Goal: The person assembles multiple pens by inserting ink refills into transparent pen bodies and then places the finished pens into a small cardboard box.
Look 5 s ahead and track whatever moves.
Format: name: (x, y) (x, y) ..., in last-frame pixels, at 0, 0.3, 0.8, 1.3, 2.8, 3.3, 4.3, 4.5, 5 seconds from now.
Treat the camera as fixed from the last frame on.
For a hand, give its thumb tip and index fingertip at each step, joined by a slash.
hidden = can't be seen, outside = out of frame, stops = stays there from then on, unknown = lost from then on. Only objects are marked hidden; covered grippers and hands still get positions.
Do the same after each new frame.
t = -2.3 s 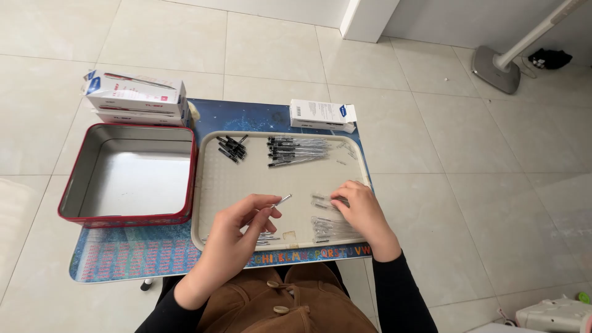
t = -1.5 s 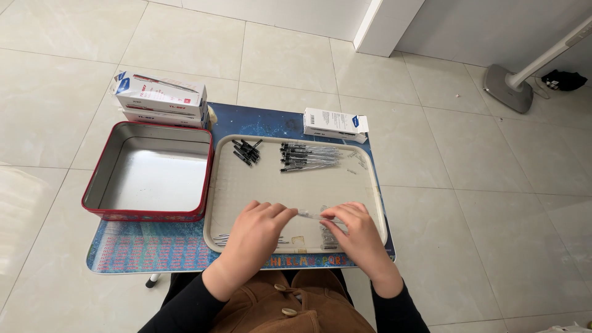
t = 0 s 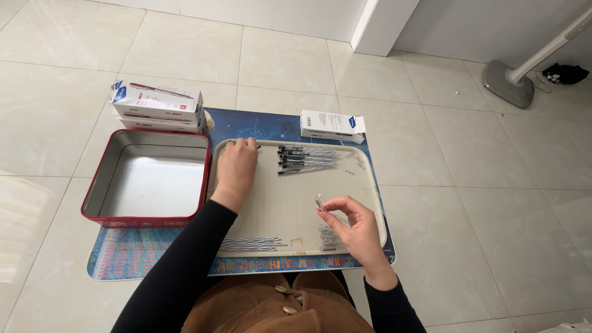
clear pen barrel: (326, 209) (323, 212) (322, 221) (319, 220) (332, 165) (308, 153) hidden hidden hidden
black pen clicker top: (252, 146) (281, 176) (294, 202) (298, 206) (318, 156) hidden hidden hidden hidden
thin ink refill: hidden hidden hidden hidden hidden hidden (258, 225) (259, 213) (299, 235)
small metal spring: hidden hidden hidden hidden hidden hidden (360, 169) (361, 171) (337, 197)
left hand: (244, 164)/(246, 152) (267, 170)/(271, 158) (275, 197)/(285, 193) (280, 201)/(300, 198) (254, 187)/(253, 156) (256, 214)/(260, 210) (251, 225)/(249, 229) (254, 215)/(254, 217) (296, 242)/(298, 244)
right hand: (318, 216)/(320, 208) (318, 219)/(321, 209) (317, 223)/(318, 216) (314, 225)/(314, 218) (332, 167)/(329, 159) (308, 158)/(303, 153) (363, 171)/(362, 170) (361, 173)/(360, 173) (333, 203)/(329, 201)

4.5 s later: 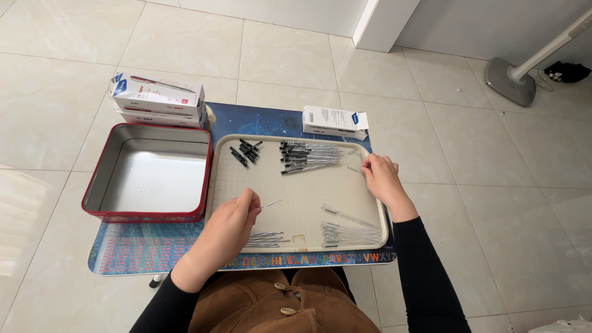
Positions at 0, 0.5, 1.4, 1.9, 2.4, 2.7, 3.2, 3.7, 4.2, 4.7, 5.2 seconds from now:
thin ink refill: (261, 208) (303, 230) (308, 231) (299, 226) (294, 223) (295, 224) (284, 217) (277, 209) (275, 209) (297, 216) hidden
clear pen barrel: hidden hidden hidden hidden hidden (348, 228) (336, 213) (331, 216) (332, 216) (321, 222) (326, 212)
small metal spring: (363, 167) (340, 192) (321, 213) hidden hidden hidden hidden hidden hidden hidden hidden
left hand: (256, 210)/(256, 212) (299, 237)/(301, 239) (303, 240)/(305, 245) (297, 231)/(298, 233) (291, 230)/(292, 231) (291, 231)/(293, 232) (283, 220)/(285, 221) (274, 211)/(276, 212) (272, 211)/(276, 213) (280, 213)/(280, 214) (334, 206)/(344, 180)
right hand: (364, 169)/(362, 169) (336, 199)/(332, 197) (324, 209)/(315, 212) (337, 209)/(330, 201) (355, 219)/(351, 216) (361, 227)/(356, 230) (352, 219)/(351, 218) (350, 227)/(351, 227) (351, 228)/(353, 227) (340, 233)/(340, 228) (324, 214)/(313, 208)

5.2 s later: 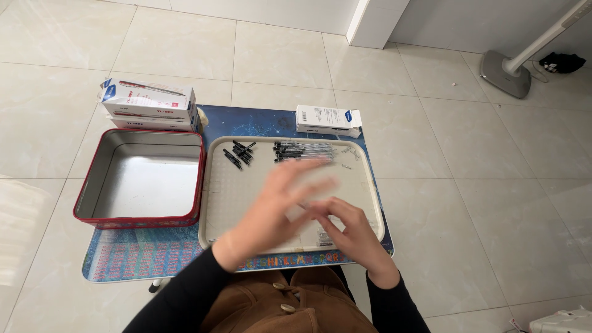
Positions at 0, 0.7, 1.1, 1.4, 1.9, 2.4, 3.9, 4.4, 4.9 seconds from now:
clear pen barrel: (319, 213) (325, 205) (325, 205) (323, 207) (321, 207) (319, 206) (308, 141) (306, 135) hidden
black pen clicker top: hidden (243, 147) (290, 185) (289, 193) (289, 196) (298, 193) (288, 140) (286, 133) hidden
left hand: (325, 207)/(335, 181) (235, 157)/(237, 152) (272, 189)/(277, 187) (274, 194)/(273, 197) (273, 196)/(271, 198) (280, 191)/(287, 185) unknown
right hand: (318, 215)/(306, 209) (323, 213)/(316, 200) (326, 212)/(318, 198) (323, 213)/(315, 200) (323, 214)/(313, 200) (322, 214)/(313, 194) (314, 140)/(307, 138) (320, 138)/(315, 134) (390, 198)/(383, 194)

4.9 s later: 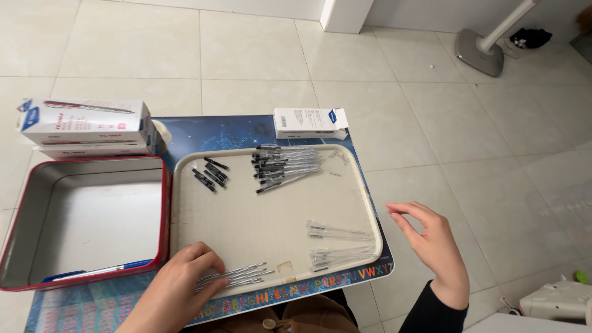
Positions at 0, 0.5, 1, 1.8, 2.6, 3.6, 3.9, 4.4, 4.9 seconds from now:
thin ink refill: (236, 272) (234, 263) (237, 263) (252, 245) (274, 249) hidden hidden hidden hidden
clear pen barrel: hidden (334, 233) (335, 239) (316, 236) (305, 247) (321, 243) (301, 240) (298, 242) (298, 244)
black pen clicker top: (204, 180) (204, 180) (204, 180) (204, 180) (204, 180) (217, 209) (234, 232) (252, 251) (252, 249)
left hand: (227, 281)/(221, 277) (224, 272)/(219, 272) (225, 265)/(217, 270) (224, 250)/(242, 244) (255, 260)/(263, 246) (192, 241)/(207, 236) (219, 245)/(226, 238) (236, 255)/(245, 253) (233, 251)/(244, 252)
right hand: (392, 216)/(383, 210) (336, 244)/(331, 238) (329, 245)/(328, 239) (313, 242)/(308, 233) (299, 253)/(297, 246) (311, 247)/(309, 241) (296, 245)/(293, 240) (291, 248)/(287, 243) (290, 250)/(287, 244)

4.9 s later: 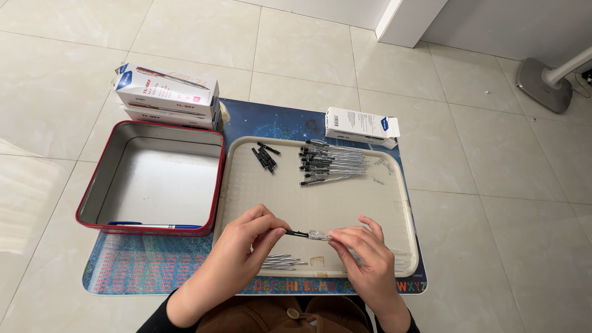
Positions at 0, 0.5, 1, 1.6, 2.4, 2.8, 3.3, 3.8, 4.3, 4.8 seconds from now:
clear pen barrel: (339, 239) (329, 242) (328, 248) (350, 214) (338, 152) (340, 148) (340, 148) (340, 148) (340, 148) (346, 142)
black pen clicker top: (296, 233) (307, 239) (309, 249) (330, 209) (318, 145) (318, 143) (318, 143) (318, 143) (318, 143) (324, 133)
left hand: (280, 231)/(289, 234) (293, 240)/(300, 230) (297, 249)/(308, 241) (258, 221)/(273, 216) (262, 219)/(268, 216) (261, 231)/(262, 236) (261, 255)/(255, 253) stops
right hand: (330, 242)/(329, 236) (326, 244)/(323, 236) (327, 251)/(322, 243) (352, 219)/(346, 206) (333, 159)/(330, 152) (351, 135)/(346, 137) (384, 188)/(383, 187) (386, 187)/(387, 186) (374, 167)/(372, 165) (378, 165)/(379, 162)

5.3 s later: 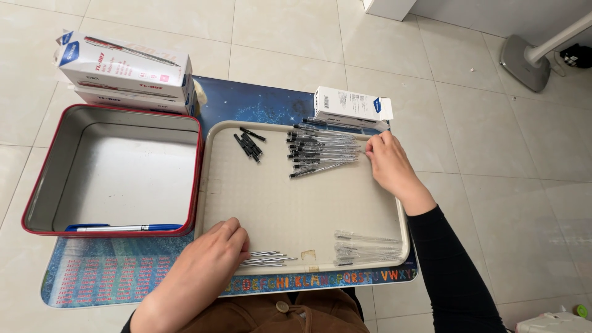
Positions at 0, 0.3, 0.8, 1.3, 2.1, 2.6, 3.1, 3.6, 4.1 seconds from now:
thin ink refill: (252, 254) (252, 243) (294, 258) (295, 254) (251, 243) (247, 240) (263, 246) (266, 248) (294, 245)
clear pen barrel: hidden hidden hidden hidden (363, 238) (364, 238) (368, 224) (361, 228) (350, 246)
small metal spring: (364, 151) (379, 162) (329, 247) (326, 247) hidden hidden hidden hidden hidden
left hand: (246, 252)/(237, 256) (247, 244)/(237, 250) (270, 267)/(288, 255) (274, 264)/(288, 251) (247, 251)/(257, 240) (241, 243)/(249, 239) (261, 252)/(269, 248) (267, 253)/(273, 253) (281, 247)/(289, 241)
right hand: (371, 153)/(371, 153) (382, 165)/(380, 165) (337, 246)/(329, 246) (334, 245)/(326, 245) (317, 206)/(313, 195) (368, 239)/(366, 231) (366, 229)/(357, 223) (361, 243)/(356, 236) (348, 254)/(338, 241)

